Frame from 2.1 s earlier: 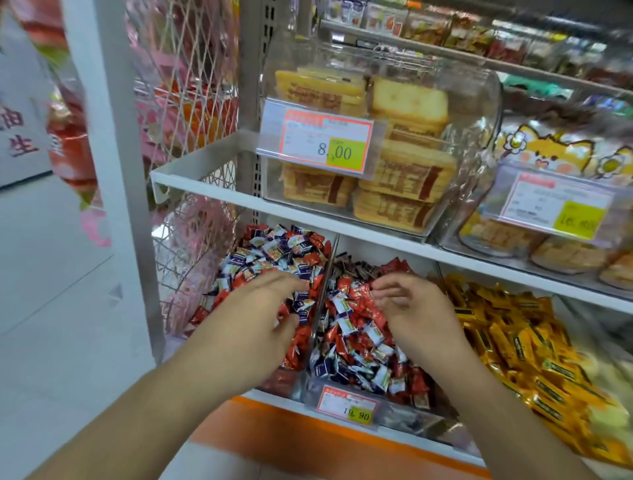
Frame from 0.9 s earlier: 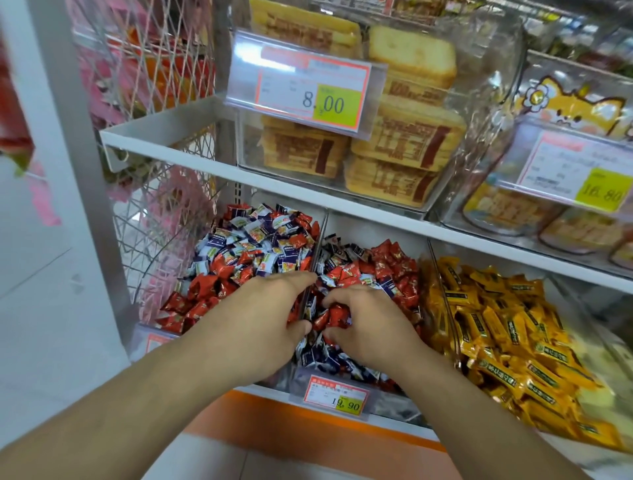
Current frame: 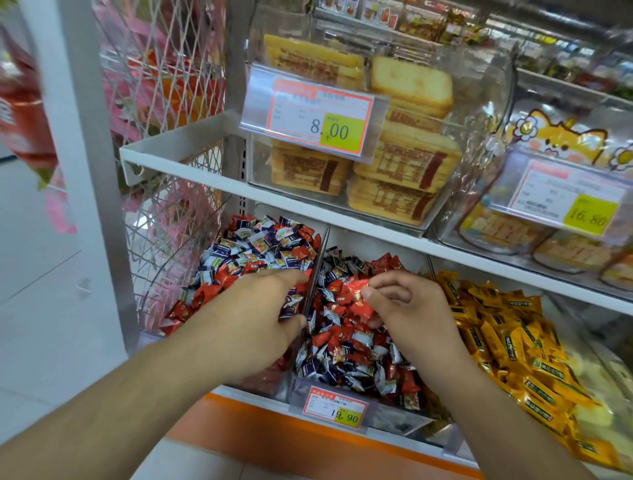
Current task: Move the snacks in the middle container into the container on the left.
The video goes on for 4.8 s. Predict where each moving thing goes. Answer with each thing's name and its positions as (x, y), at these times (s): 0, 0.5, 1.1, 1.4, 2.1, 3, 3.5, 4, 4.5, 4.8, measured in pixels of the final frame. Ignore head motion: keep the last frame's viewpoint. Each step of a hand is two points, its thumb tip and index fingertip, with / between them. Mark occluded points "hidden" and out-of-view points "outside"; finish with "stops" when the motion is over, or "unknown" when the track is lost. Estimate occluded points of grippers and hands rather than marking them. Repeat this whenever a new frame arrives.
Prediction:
red wrapped candy: hidden hidden hidden hidden hidden (326, 300) (306, 277) hidden hidden hidden
red wrapped candy: hidden hidden hidden hidden hidden hidden hidden (343, 332) (350, 307) (297, 288)
left hand: (304, 310)/(312, 261) (308, 306)/(322, 259) (316, 327)/(326, 267) (315, 327)/(327, 268) (272, 294)/(284, 255) (333, 321)/(338, 266) (304, 287)/(309, 265) (322, 327)/(331, 279) (322, 319)/(330, 282) (281, 249)/(288, 235)
right hand: (364, 288)/(365, 290) (348, 301)/(337, 296) (326, 338)/(327, 332) (339, 330)/(336, 333) (352, 325)/(336, 307) (333, 305)/(331, 288) (362, 299)/(355, 288) (336, 343)/(332, 317) (345, 321)/(350, 305) (299, 302)/(294, 266)

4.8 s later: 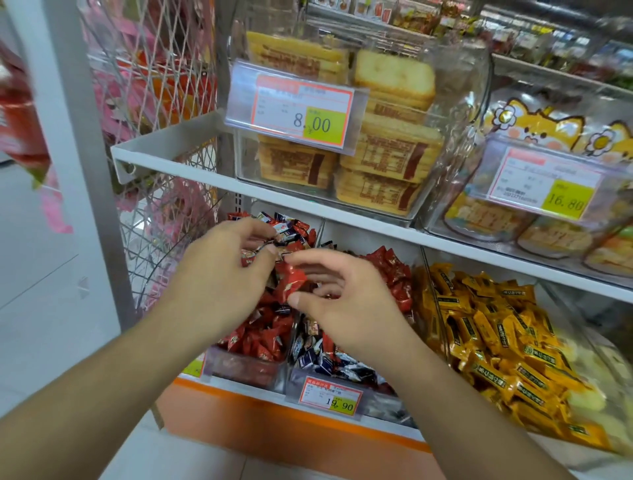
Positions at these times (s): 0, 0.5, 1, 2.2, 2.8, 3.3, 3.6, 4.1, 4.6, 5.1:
red wrapped candy: hidden hidden hidden hidden hidden hidden hidden (355, 315) (365, 281) (311, 256)
left hand: (274, 243)/(280, 229) (305, 320)/(313, 259) (305, 323)/(314, 261) (288, 300)/(306, 256) (308, 318)/(322, 275) (311, 293)/(313, 277) (312, 314)/(313, 257) (313, 319)/(321, 267) (319, 307)/(327, 254) (250, 268)/(259, 238)
right hand: (292, 294)/(287, 260) (334, 305)/(322, 261) (352, 290)/(347, 282) (345, 322)/(328, 310) (335, 331)/(331, 327) (340, 276)/(333, 281) (341, 335)/(342, 283) (356, 327)/(343, 318) (355, 300)/(353, 284) (298, 271)/(297, 250)

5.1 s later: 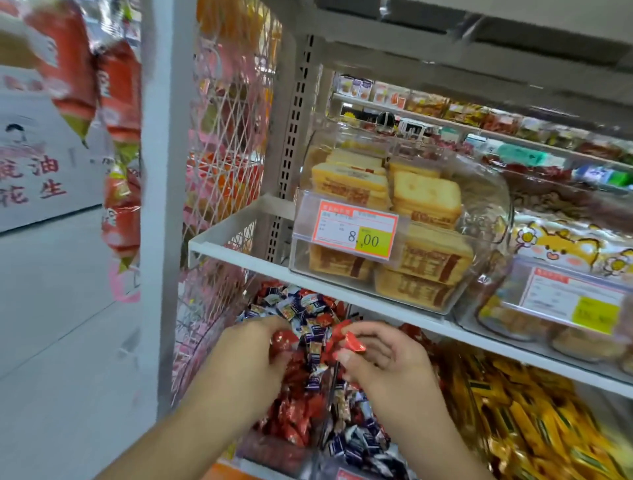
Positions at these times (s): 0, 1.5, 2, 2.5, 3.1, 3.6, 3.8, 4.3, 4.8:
red wrapped candy: hidden hidden hidden hidden hidden (378, 399) (376, 401) (361, 357) hidden
left hand: (290, 348)/(298, 318) (339, 394)/(347, 339) (334, 387)/(350, 332) (339, 402)/(347, 340) (342, 398)/(349, 333) (343, 407)/(348, 337) (343, 410)/(348, 336) (325, 365)/(332, 314) (342, 413)/(348, 340)
right hand: (336, 356)/(336, 335) (379, 381)/(382, 371) (392, 390)/(370, 366) (394, 392)/(385, 375) (386, 387)/(371, 362) (384, 406)/(373, 390) (383, 401)/(376, 394) (360, 360)/(361, 358) (381, 409)/(367, 390)

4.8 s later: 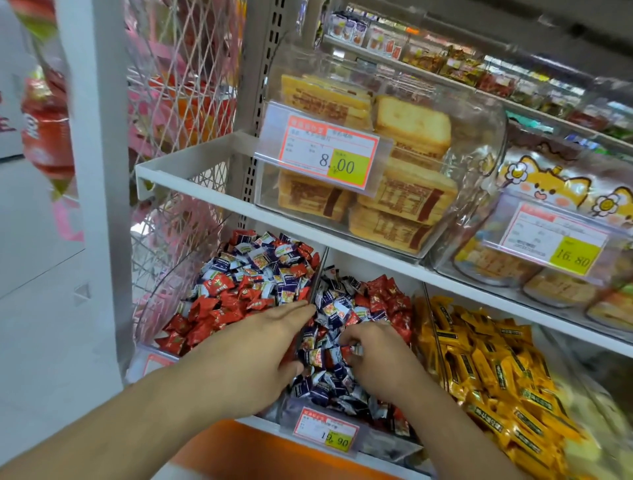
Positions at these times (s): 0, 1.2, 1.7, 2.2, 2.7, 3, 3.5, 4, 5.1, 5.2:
bunch of red wrapped candies: hidden hidden (378, 289) (379, 298) (314, 305) hidden hidden hidden hidden hidden
left hand: (309, 355)/(319, 286) (275, 324)/(286, 269) unknown
right hand: (349, 355)/(338, 338) (340, 324)/(322, 310) (372, 294)/(374, 267) (377, 305)/(369, 295) (312, 302)/(309, 283) (324, 292)/(312, 271) (324, 333)/(321, 319) (359, 320)/(348, 319) (326, 332)/(324, 325) (344, 319)/(339, 312)

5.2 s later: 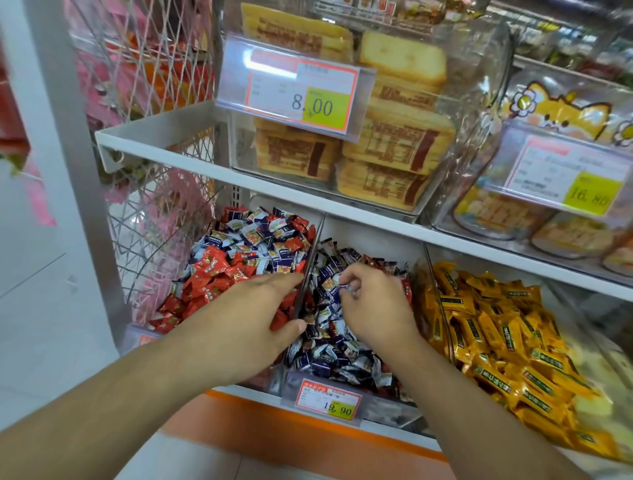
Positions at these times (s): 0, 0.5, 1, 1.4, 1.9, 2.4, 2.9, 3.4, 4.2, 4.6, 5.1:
bunch of red wrapped candies: hidden hidden hidden hidden (407, 290) (406, 293) (387, 285) hidden hidden hidden hidden
red wrapped candy: hidden hidden hidden hidden hidden hidden hidden hidden (393, 291) (355, 263) hidden
left hand: (309, 313)/(307, 256) (308, 318)/(310, 255) (299, 297)/(306, 260) (303, 295)/(310, 247) (418, 305)/(422, 265) (408, 301)/(416, 287) (393, 276)/(397, 261) (296, 271)/(305, 240) (388, 306)/(401, 300) (363, 272)/(374, 253) (323, 317)/(312, 256)
right hand: (344, 290)/(338, 284) (313, 304)/(304, 298) (298, 286)/(296, 273) (434, 307)/(429, 270) (439, 322)/(440, 282) (440, 321)/(439, 283) (435, 323)/(433, 283) (436, 320)/(426, 290) (437, 321)/(431, 303) (439, 321)/(430, 301) (388, 325)/(376, 293)

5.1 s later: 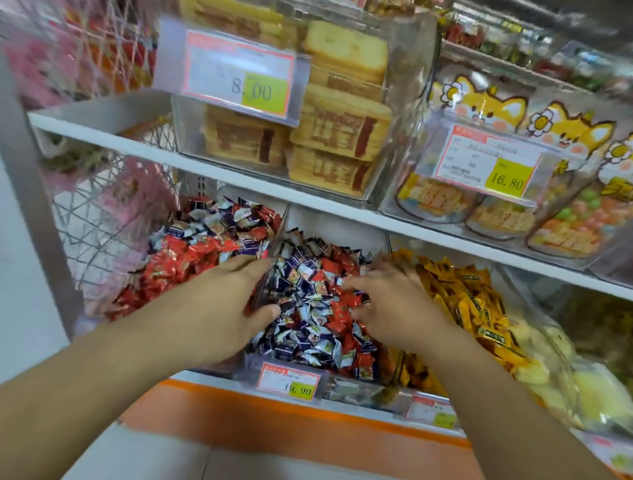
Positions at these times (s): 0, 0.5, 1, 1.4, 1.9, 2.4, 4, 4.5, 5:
red wrapped candy: hidden hidden (302, 263) (214, 243) hidden hidden hidden hidden hidden
red wrapped candy: hidden hidden hidden hidden hidden hidden (342, 257) (282, 248) hidden
left hand: (281, 301)/(271, 243) (282, 304)/(272, 246) (308, 276)/(302, 262) (216, 256)/(211, 242) (219, 247)/(224, 230) (255, 295)/(268, 260) (273, 298)/(272, 252) (207, 216)/(212, 214) (240, 271)/(256, 241)
right hand: (347, 308)/(337, 279) (344, 308)/(339, 303) (299, 280)/(296, 268) (273, 259)/(273, 264) (272, 251)/(264, 249) (256, 328)/(258, 330) (340, 267)/(330, 256) (270, 254)/(263, 235) (335, 269)/(317, 257)

